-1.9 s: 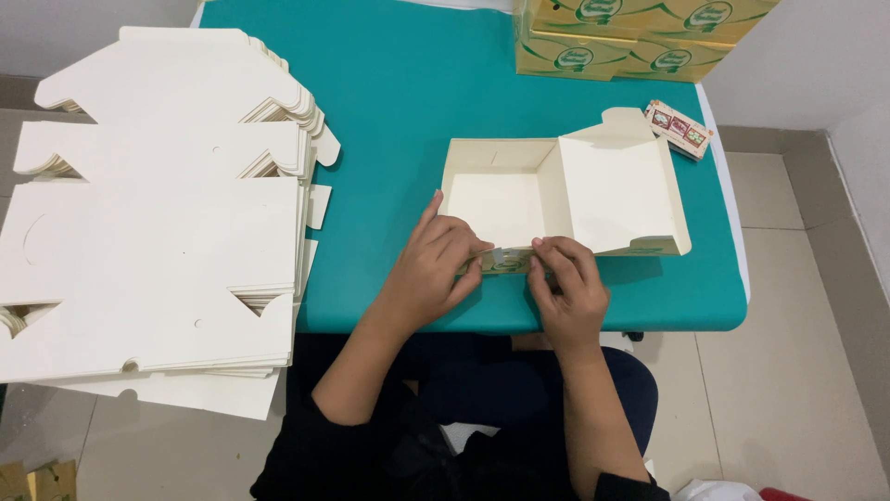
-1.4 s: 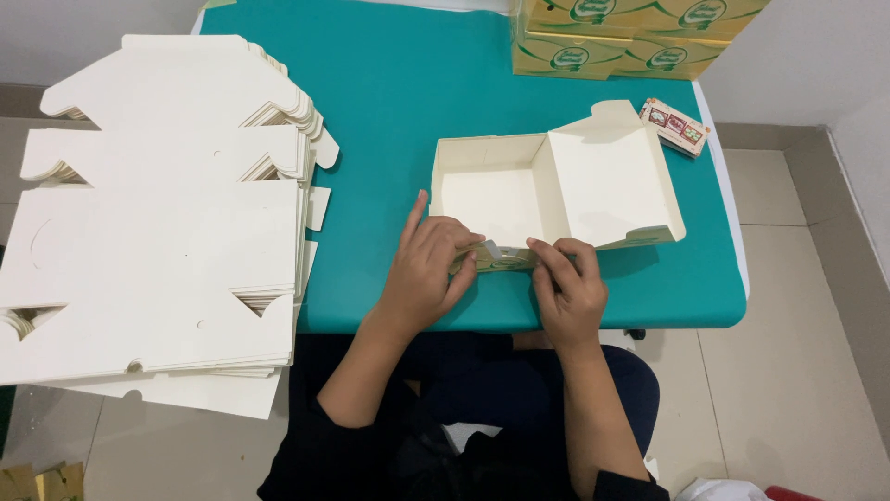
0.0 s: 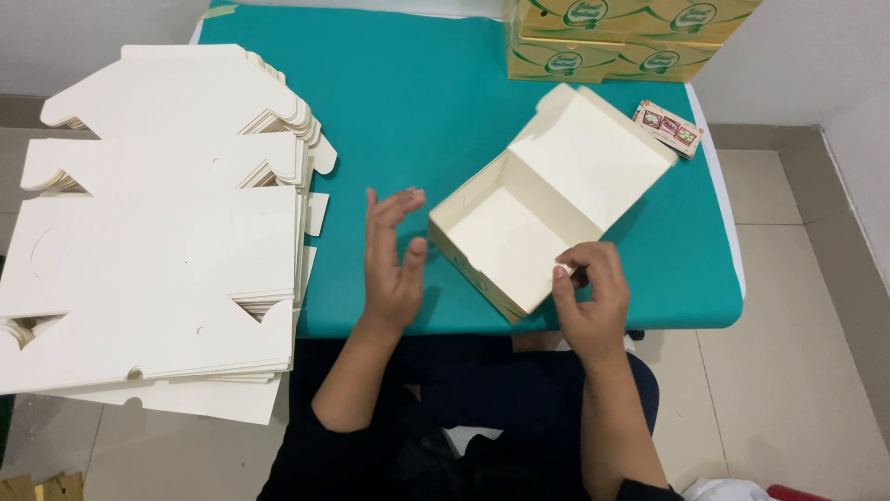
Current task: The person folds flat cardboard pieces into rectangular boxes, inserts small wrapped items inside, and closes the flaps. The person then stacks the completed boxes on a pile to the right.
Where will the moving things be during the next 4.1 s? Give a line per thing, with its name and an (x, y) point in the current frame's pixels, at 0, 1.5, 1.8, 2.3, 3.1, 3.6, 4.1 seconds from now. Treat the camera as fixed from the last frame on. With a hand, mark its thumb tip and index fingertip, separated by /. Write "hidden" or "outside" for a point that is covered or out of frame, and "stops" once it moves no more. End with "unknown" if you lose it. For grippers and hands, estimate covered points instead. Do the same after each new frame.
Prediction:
yellow and white snack box: (517, 237) (497, 231) (488, 249) (485, 242) (501, 243) (497, 253) (498, 259)
small printed card: (667, 127) (680, 122) (665, 133) (468, 254) (473, 276) stops
left hand: (424, 243)/(426, 201) (443, 219)/(444, 183) (429, 244)/(429, 195) (428, 235)/(435, 182) (435, 228)/(430, 177) (445, 255)/(436, 210) (447, 251)/(434, 193)
right hand: (559, 264)/(558, 259) (665, 144)/(665, 131) (660, 157)/(657, 152) (498, 260)/(488, 259) (637, 146)/(558, 128) (608, 207)/(562, 177) (585, 242)/(560, 183)

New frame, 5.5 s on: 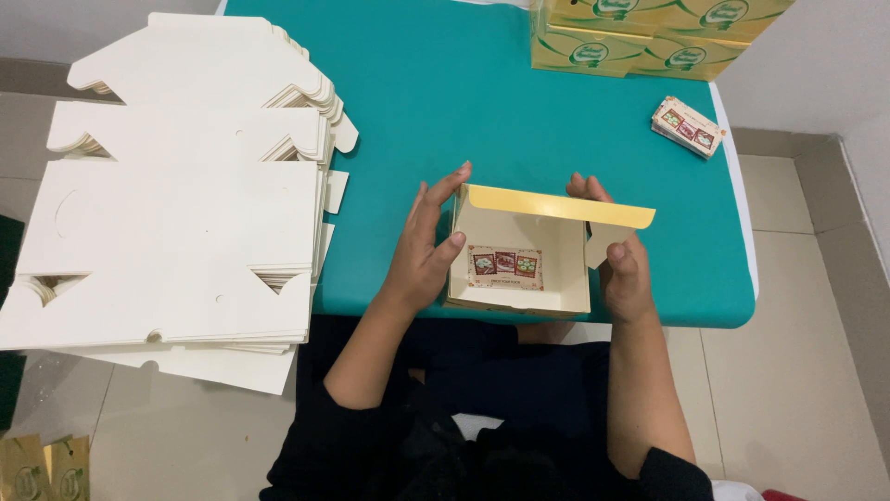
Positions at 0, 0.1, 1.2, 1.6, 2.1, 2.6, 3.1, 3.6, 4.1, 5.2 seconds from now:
yellow and white snack box: (523, 255) (523, 253) (542, 226) (544, 226) (547, 225) (546, 225) (544, 224) (657, 36) outside outside
left hand: (464, 232)/(469, 173) (466, 231)/(467, 172) (482, 252)/(491, 200) (509, 271)/(499, 210) (512, 276)/(504, 217) (501, 261)/(504, 222) (493, 260)/(484, 195) (602, 116)/(554, 56) outside (220, 168)/(204, 121)
right hand: (610, 248)/(588, 181) (610, 248)/(588, 182) (620, 287)/(595, 208) (588, 277)/(592, 218) (592, 274)/(588, 222) (591, 275)/(590, 218) (596, 264)/(610, 201) (672, 167)/(735, 110) outside (351, 222)/(327, 170)

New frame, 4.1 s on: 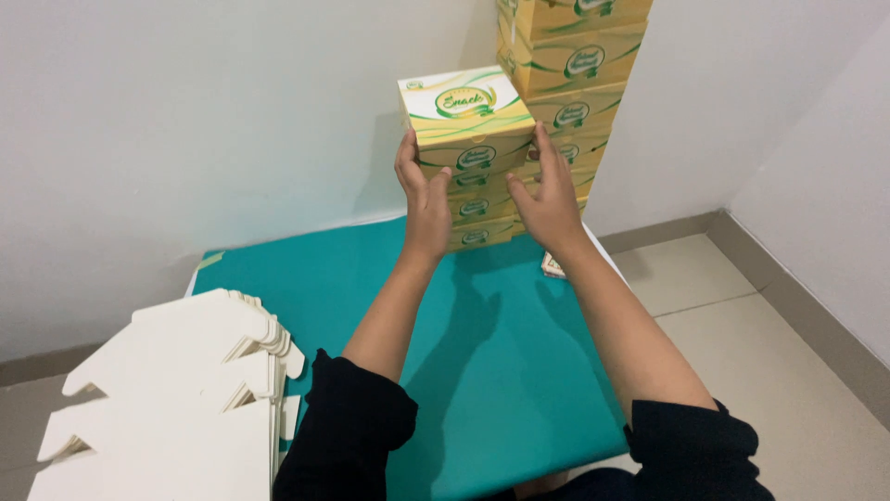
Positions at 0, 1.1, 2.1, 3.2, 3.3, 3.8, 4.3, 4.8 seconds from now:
flat die-cut cardboard box blank: (174, 417) (174, 417) outside (217, 477) (294, 445) (428, 409) (432, 397) (442, 392)
left hand: (445, 174)/(413, 134) (171, 461)/(163, 418) outside outside outside outside (401, 462)/(383, 422) (454, 500)/(442, 438)
right hand: (513, 180)/(540, 128) (286, 468)/(261, 429) outside outside outside (529, 489)/(506, 471) (501, 443)/(486, 418) (483, 426)/(484, 435)

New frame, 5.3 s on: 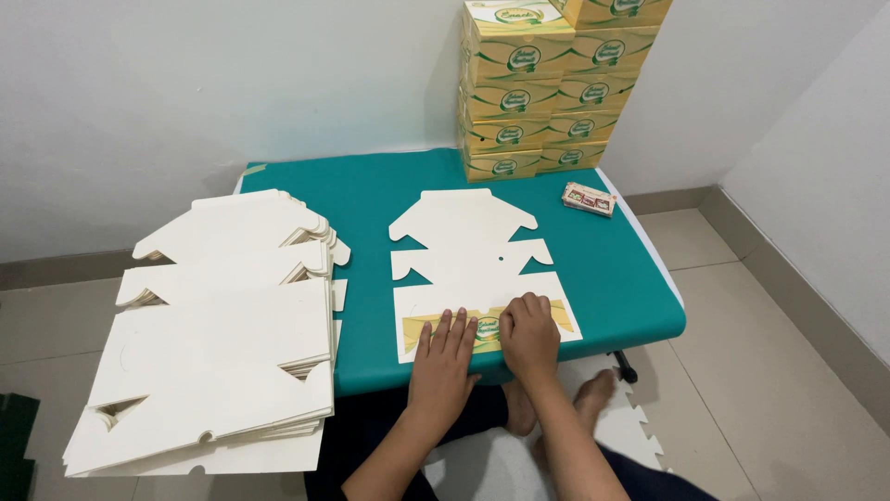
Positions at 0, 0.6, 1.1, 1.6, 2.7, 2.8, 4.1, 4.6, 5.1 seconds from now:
flat die-cut cardboard box blank: (476, 283) (476, 277) (477, 277) (478, 276) (478, 275) (479, 275) (478, 252) (474, 259) (473, 259)
left hand: (479, 375)/(475, 319) (479, 375)/(476, 317) (474, 376)/(480, 319) (474, 384)/(482, 316) (476, 385)/(483, 312) (478, 388)/(485, 312) (501, 347)/(472, 293) stops
right hand: (511, 311)/(512, 322) (512, 312)/(511, 320) (510, 310)/(508, 318) (508, 303)/(503, 312) (496, 337)/(493, 310) (499, 339)/(493, 311) (501, 245)/(483, 229) (486, 256)/(479, 241) (525, 303)/(521, 293)

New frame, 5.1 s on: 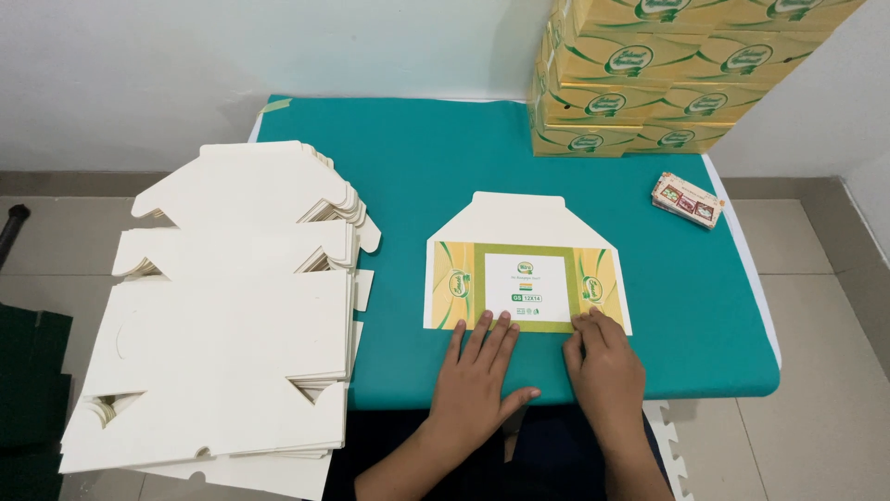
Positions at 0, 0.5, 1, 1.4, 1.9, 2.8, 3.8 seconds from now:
flat die-cut cardboard box blank: (524, 271) (524, 274) (524, 274) (526, 274) (547, 279) (566, 276) (529, 266)
left hand: (540, 391)/(518, 325) (534, 394)/(514, 326) (535, 399)/(515, 328) (502, 355)/(474, 298) (458, 329)/(433, 282) (459, 323)/(475, 282) (535, 410)/(518, 337)
right hand: (579, 334)/(577, 319) (537, 349)/(526, 326) (535, 354)/(521, 328) (575, 347)/(609, 303) (602, 344)/(639, 306) (628, 350)/(663, 324) (578, 334)/(573, 333)

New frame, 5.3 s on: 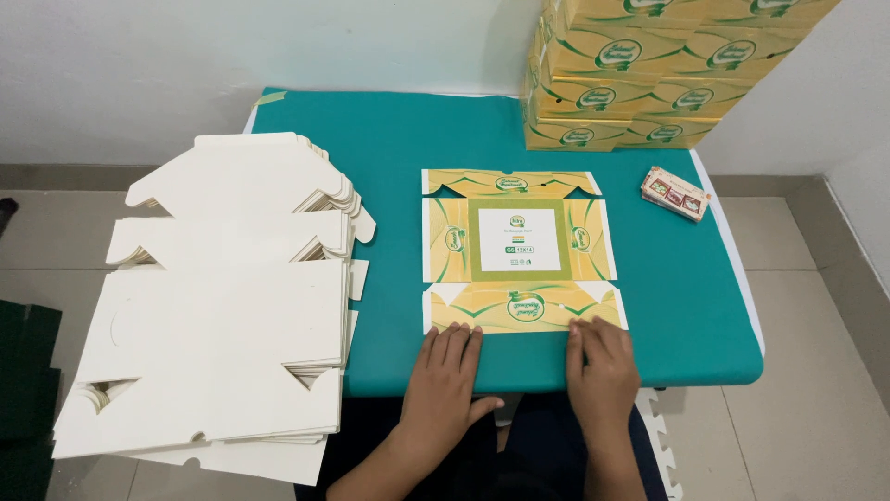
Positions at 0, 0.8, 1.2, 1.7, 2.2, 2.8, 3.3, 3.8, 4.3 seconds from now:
flat die-cut cardboard box blank: (520, 252) (527, 248) (655, 240) (558, 291) stops
left hand: (505, 403)/(479, 328) (511, 411)/(487, 333) (492, 375)/(466, 316) (431, 370)/(447, 341) (429, 327)/(422, 297) (447, 369)/(447, 331) (460, 378)/(465, 338) (464, 380)/(467, 336) (479, 369)/(478, 329)
right hand: (575, 330)/(572, 322) (608, 235)/(602, 225) (699, 349)/(702, 331) (506, 403)/(515, 342) (456, 372)/(455, 339) (460, 357)/(451, 335) (468, 370)/(476, 337) (535, 332)/(544, 333) (520, 327)/(523, 308)

